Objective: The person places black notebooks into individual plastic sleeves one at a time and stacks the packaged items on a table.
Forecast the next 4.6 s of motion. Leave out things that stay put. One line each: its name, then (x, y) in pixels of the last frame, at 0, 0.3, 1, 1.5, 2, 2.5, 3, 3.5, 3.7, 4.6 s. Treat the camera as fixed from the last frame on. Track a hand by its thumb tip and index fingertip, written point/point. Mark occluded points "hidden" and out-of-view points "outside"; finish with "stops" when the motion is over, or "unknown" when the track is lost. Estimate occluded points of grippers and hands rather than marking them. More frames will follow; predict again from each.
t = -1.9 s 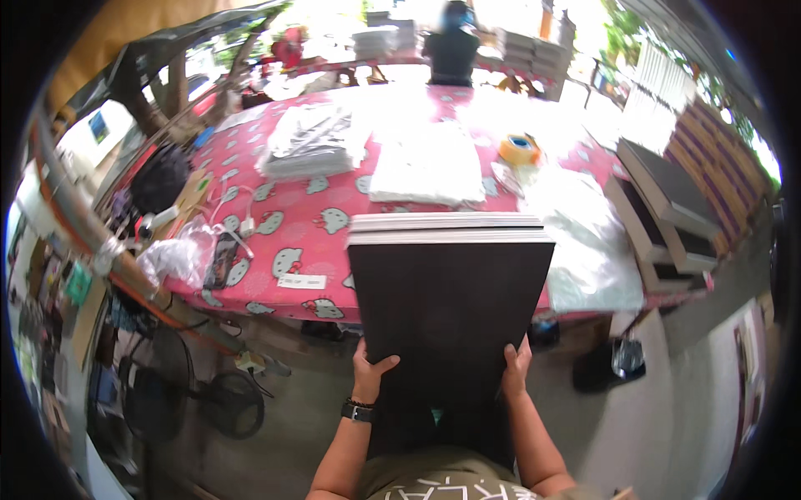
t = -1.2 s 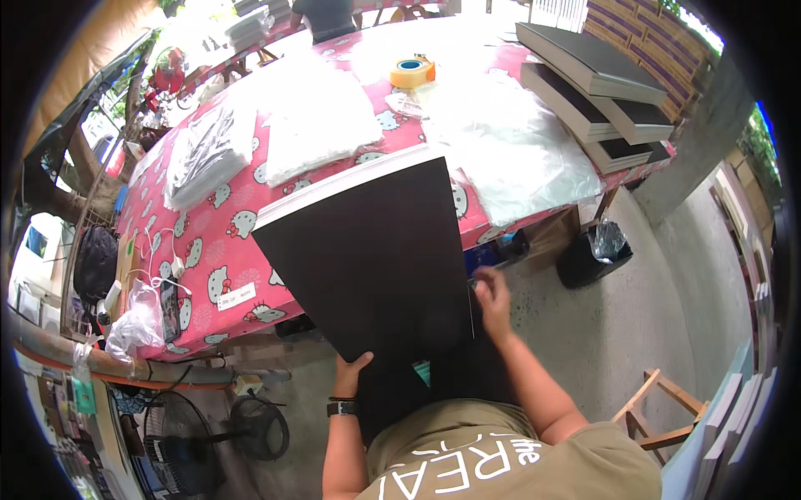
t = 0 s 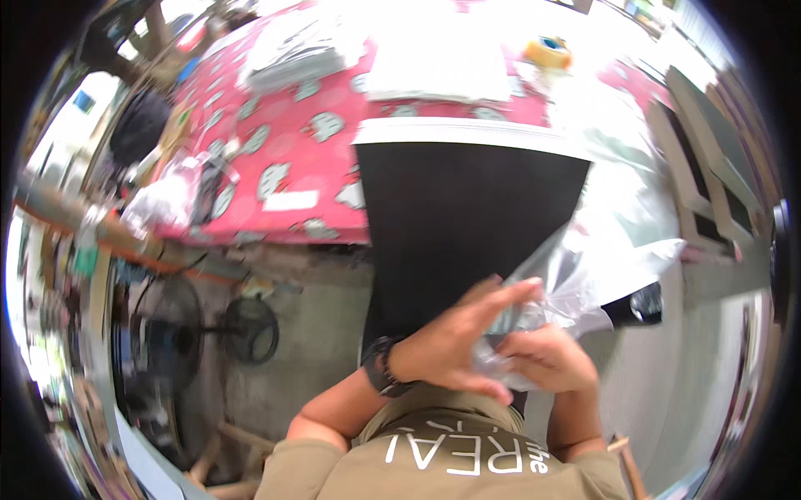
black notebook with white back: (463, 231) (463, 231) (463, 231) (463, 231) (463, 231) (463, 231) (463, 231) (467, 257) (471, 211) (462, 359)
clear plastic sleeve: (582, 275) (488, 338) (458, 355) (470, 349) (526, 293) (466, 301) (500, 392) (496, 342) (528, 273) (464, 366)
clear plastic sleeve: hidden hidden hidden hidden (472, 356) (327, 271) (357, 266) stops
left hand: (514, 387)/(528, 289) (489, 335)/(486, 319) (467, 309)/(479, 308) (455, 303)/(477, 308) (343, 282)/(342, 275) (460, 359)/(456, 317) (340, 375)/(392, 371) (355, 213)/(335, 168) (352, 170)/(344, 135) (373, 332)/(377, 336)
right hand: (509, 356)/(507, 351) (505, 311)/(513, 312) (487, 302)/(493, 307) (494, 293)/(497, 300) (635, 277)/(629, 277) (478, 314)/(481, 306) (566, 326)/(545, 308) (597, 230)/(595, 198) (589, 197)/(592, 155) (529, 342)/(526, 337)

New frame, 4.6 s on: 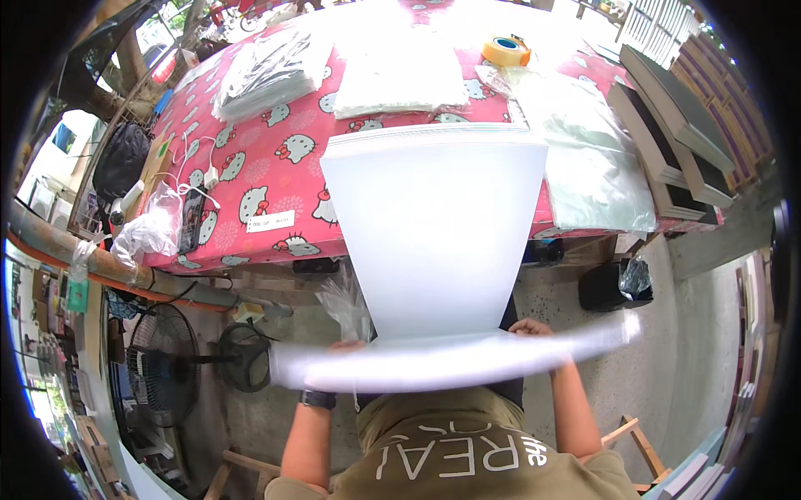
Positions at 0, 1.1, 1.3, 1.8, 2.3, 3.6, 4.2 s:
black notebook with white back: (451, 356) (441, 425) stops
clear plastic sleeve: (451, 360) (441, 425) stops
clear plastic sleeve: (344, 304) (251, 287) (252, 285) (255, 287) (332, 295) (316, 318) (452, 318)
left hand: (363, 341)/(368, 345) (210, 243)/(196, 214) (210, 247)/(193, 227) (220, 224)/(208, 196) (451, 271)/(462, 233) (446, 313)/(431, 286) (330, 305)/(360, 290)
right hand: (517, 334)/(514, 330) (511, 318)/(512, 310) (510, 318)/(511, 311) (508, 326)/(510, 320) (455, 282)/(457, 272) (475, 285)/(476, 287) (549, 324)/(519, 299)

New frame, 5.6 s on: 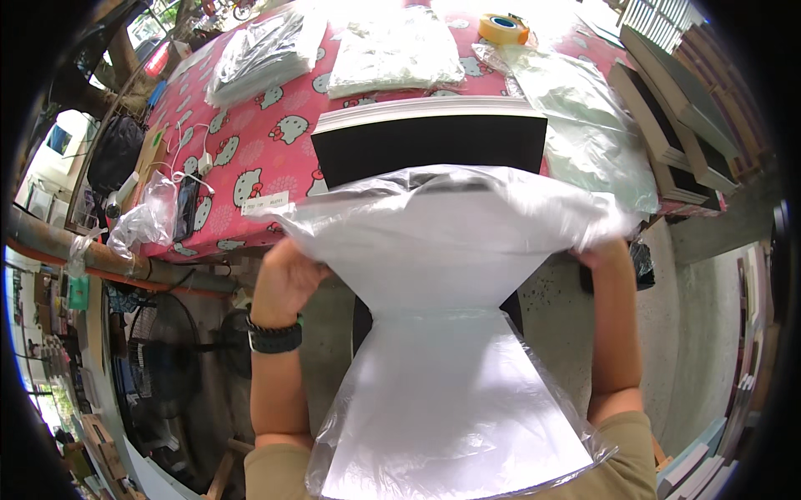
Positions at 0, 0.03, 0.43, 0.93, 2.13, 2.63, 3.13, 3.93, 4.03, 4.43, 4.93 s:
stack of black notebooks: (432, 140) (432, 140) (432, 140) (432, 140) (415, 200) (450, 189) (440, 190) (445, 187) (452, 169) stops
black notebook with white back: (441, 244) (438, 248) (450, 389) (445, 413) (440, 390) stops
clear plastic sleeve: (444, 206) (437, 223) (450, 390) (445, 414) (440, 390) stops
clear plastic sleeve: hidden hidden hidden hidden (593, 137) (593, 137) (593, 137) (603, 145) (620, 174) (470, 295) (457, 286)
left hand: (299, 241)/(317, 221) (306, 255)/(322, 238) (357, 325)/(366, 326) (369, 323)/(379, 330) (373, 275)/(359, 245) (383, 264)/(360, 235) (370, 272)/(359, 248) (357, 272)/(348, 248) (330, 267)/(317, 240) (442, 242)/(445, 223) (429, 231)/(441, 230)
right hand: (563, 205)/(546, 190) (560, 220)/(545, 206) (508, 297)/(509, 293) (514, 306)/(513, 310) (495, 232)/(499, 208) (512, 222)/(521, 209) (575, 211)/(580, 193) (657, 178)/(653, 172) (573, 238)/(571, 228) (455, 224)/(461, 227) (461, 228)/(463, 231)

